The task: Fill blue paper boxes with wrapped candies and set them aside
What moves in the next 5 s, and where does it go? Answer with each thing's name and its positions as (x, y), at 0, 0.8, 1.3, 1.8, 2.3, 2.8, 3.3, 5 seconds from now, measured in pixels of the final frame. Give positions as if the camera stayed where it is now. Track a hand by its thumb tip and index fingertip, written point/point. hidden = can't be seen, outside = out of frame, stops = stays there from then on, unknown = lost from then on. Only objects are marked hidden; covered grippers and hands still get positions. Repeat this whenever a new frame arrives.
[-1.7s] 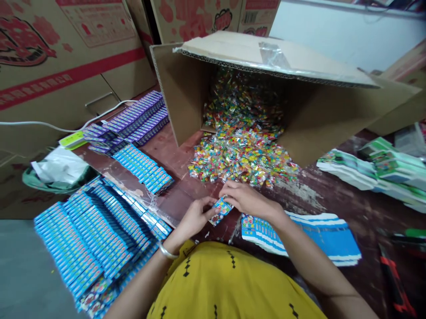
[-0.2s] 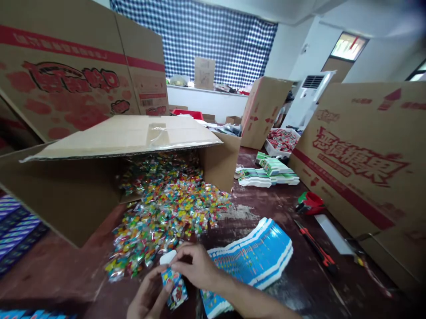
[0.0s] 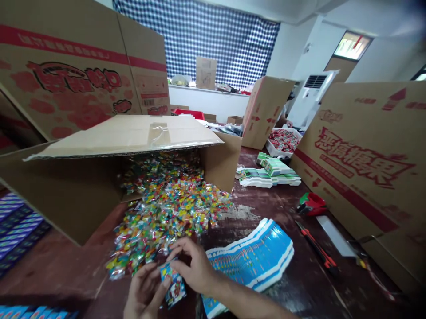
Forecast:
blue paper candy box: (172, 284) (173, 291) (161, 294) outside outside stops
blue paper candy box: hidden hidden hidden (200, 307) (203, 292) (196, 268) (177, 283) (176, 289)
right hand: (171, 267)/(169, 257) (169, 267)/(175, 272) outside/(151, 272) (180, 271)/(177, 243) (203, 258)/(197, 256) (197, 247)/(201, 250) (184, 276)/(181, 264) (166, 270)/(172, 263)

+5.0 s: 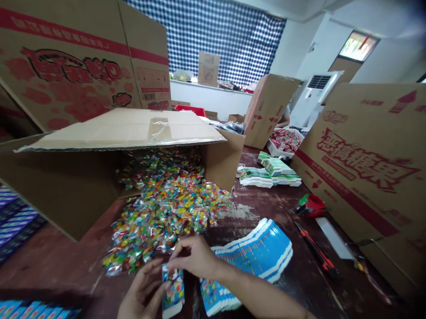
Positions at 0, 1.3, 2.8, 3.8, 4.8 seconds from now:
blue paper candy box: (173, 289) (126, 295) (162, 282) (166, 290) (149, 304)
left hand: (170, 282)/(160, 265) (126, 318)/(128, 299) (164, 291)/(157, 277) (167, 287)/(153, 272) (148, 302)/(144, 284)
right hand: (163, 270)/(170, 262) (177, 262)/(172, 255) (166, 267)/(165, 270) (159, 283)/(166, 267) outside/(143, 280)

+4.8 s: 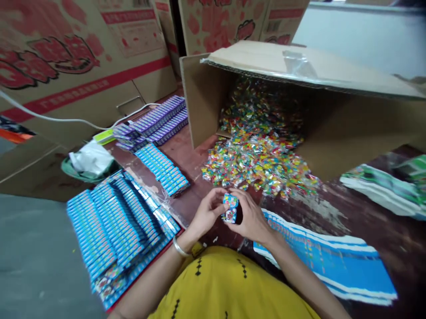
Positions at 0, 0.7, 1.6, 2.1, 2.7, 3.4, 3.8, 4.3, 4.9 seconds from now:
blue paper candy box: (230, 208) (184, 191) stops
blue paper candy box: hidden (259, 230) (257, 207) (242, 208) (246, 207) (240, 214) (241, 215) (234, 214) (235, 203)
left hand: (230, 207)/(228, 196) (216, 205)/(210, 192) (259, 220)/(255, 197) (245, 209)/(250, 206) (244, 208)/(243, 195) (243, 210)/(234, 198) (243, 212)/(240, 194) (230, 209)/(222, 205) (232, 214)/(233, 206)
right hand: (227, 221)/(228, 193) (272, 200)/(266, 197) (267, 200)/(261, 200) (254, 207)/(255, 202) (250, 201)/(250, 194) (244, 200)/(247, 201) (246, 197)/(249, 203) (248, 192)/(241, 185) (250, 184)/(252, 185)

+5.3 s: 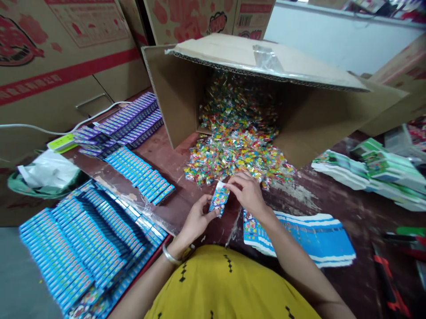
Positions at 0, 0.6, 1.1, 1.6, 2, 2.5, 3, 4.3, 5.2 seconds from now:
blue paper candy box: (219, 200) (222, 198) (225, 205) (224, 207) (222, 208) (215, 206) (171, 197) stops
blue paper candy box: hidden hidden hidden hidden hidden hidden (249, 227) (233, 206) (232, 203)
left hand: (220, 211)/(218, 204) (225, 207)/(219, 193) (228, 210)/(223, 195) (224, 208)/(219, 193) (223, 209)/(220, 191) (215, 207)/(210, 199) (176, 197)/(168, 189) (238, 208)/(242, 199) (227, 202)/(224, 189)
right hand: (228, 185)/(229, 188) (231, 186)/(223, 186) (229, 195)/(231, 198) (224, 198)/(227, 194) (226, 193)/(225, 197) (212, 222)/(213, 190) (240, 196)/(240, 181) (240, 206)/(237, 198) (233, 193)/(231, 189)

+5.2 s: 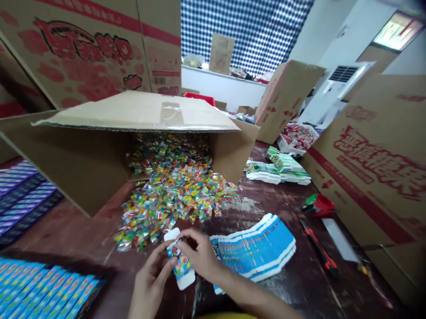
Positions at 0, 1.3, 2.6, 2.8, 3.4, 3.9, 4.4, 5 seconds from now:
blue paper candy box: (180, 260) (179, 275) (151, 275) (169, 282) (153, 295) (168, 272) stops
left hand: (176, 260)/(172, 243) (179, 269)/(173, 247) (149, 273)/(137, 255) (168, 300)/(168, 277) (153, 296)/(155, 288) (170, 272)/(169, 267) (168, 267)/(166, 260) (169, 268)/(166, 256)
right hand: (180, 245)/(177, 241) (170, 252)/(180, 249) (166, 275)/(163, 252) (175, 266)/(170, 266) (172, 228)/(170, 225) (174, 233)/(179, 230) (169, 248)/(167, 250) (171, 252)/(172, 253)

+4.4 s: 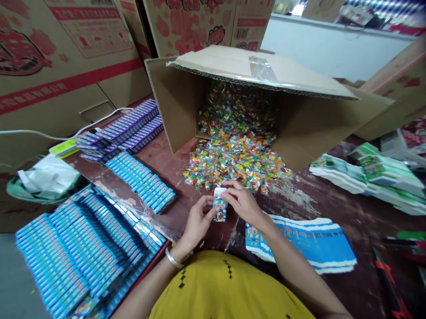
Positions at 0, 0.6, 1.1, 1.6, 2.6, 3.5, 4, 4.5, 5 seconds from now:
blue paper candy box: (220, 206) (221, 208) (221, 211) (220, 213) (173, 202) (173, 208) stops
blue paper candy box: hidden hidden hidden hidden (251, 232) (245, 212) (233, 223) (222, 213) (233, 208)
left hand: (220, 207)/(218, 202) (222, 208)/(219, 199) (221, 208)/(213, 199) (221, 212)/(219, 197) (177, 202)/(171, 193) (250, 224)/(245, 203) (229, 232)/(227, 217) (222, 203)/(232, 210) (231, 212)/(237, 225)
right hand: (224, 194)/(221, 196) (224, 198)/(223, 200) (220, 200)/(224, 199) (222, 198)/(225, 203) (246, 200)/(246, 187) (252, 197)/(254, 201) (247, 205)/(246, 208) (242, 209)/(238, 202) (233, 208)/(238, 191)

